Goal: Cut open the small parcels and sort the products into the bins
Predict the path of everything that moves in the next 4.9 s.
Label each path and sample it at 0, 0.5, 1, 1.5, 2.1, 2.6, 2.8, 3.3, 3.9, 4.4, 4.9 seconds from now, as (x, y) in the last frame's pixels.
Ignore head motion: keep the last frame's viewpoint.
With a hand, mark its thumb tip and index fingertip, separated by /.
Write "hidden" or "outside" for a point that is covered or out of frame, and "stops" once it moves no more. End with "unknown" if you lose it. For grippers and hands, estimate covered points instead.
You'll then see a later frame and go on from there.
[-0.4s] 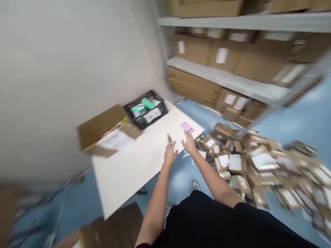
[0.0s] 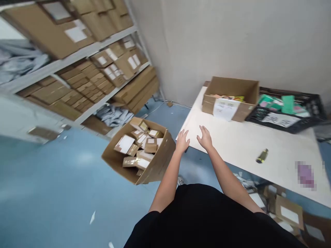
small taped cardboard parcel with white label: (139, 125) (139, 125) (139, 125) (138, 126) (140, 121) (187, 124) (208, 125) (219, 135) stops
yellow and black utility knife: (262, 156) (262, 156) (262, 156) (262, 156) (262, 156) (262, 156) (262, 156) (262, 156) (257, 152) (226, 129) (225, 132)
left hand: (188, 139)/(188, 131) (140, 144)/(136, 138) (140, 127)/(133, 123) (141, 128)/(133, 123) (144, 128)/(136, 116) (183, 133)/(187, 118) (200, 136)/(207, 124) (216, 139)/(222, 128) (218, 142)/(220, 128) (222, 142)/(222, 130) (219, 142)/(223, 130)
right hand: (198, 135)/(199, 126) (146, 134)/(141, 127) (141, 125)/(135, 119) (144, 127)/(134, 122) (148, 125)/(138, 116) (190, 132)/(187, 119) (209, 141)/(208, 127) (246, 149)/(248, 141) (255, 153)/(259, 152) (226, 131)/(225, 126) (225, 134)/(224, 129)

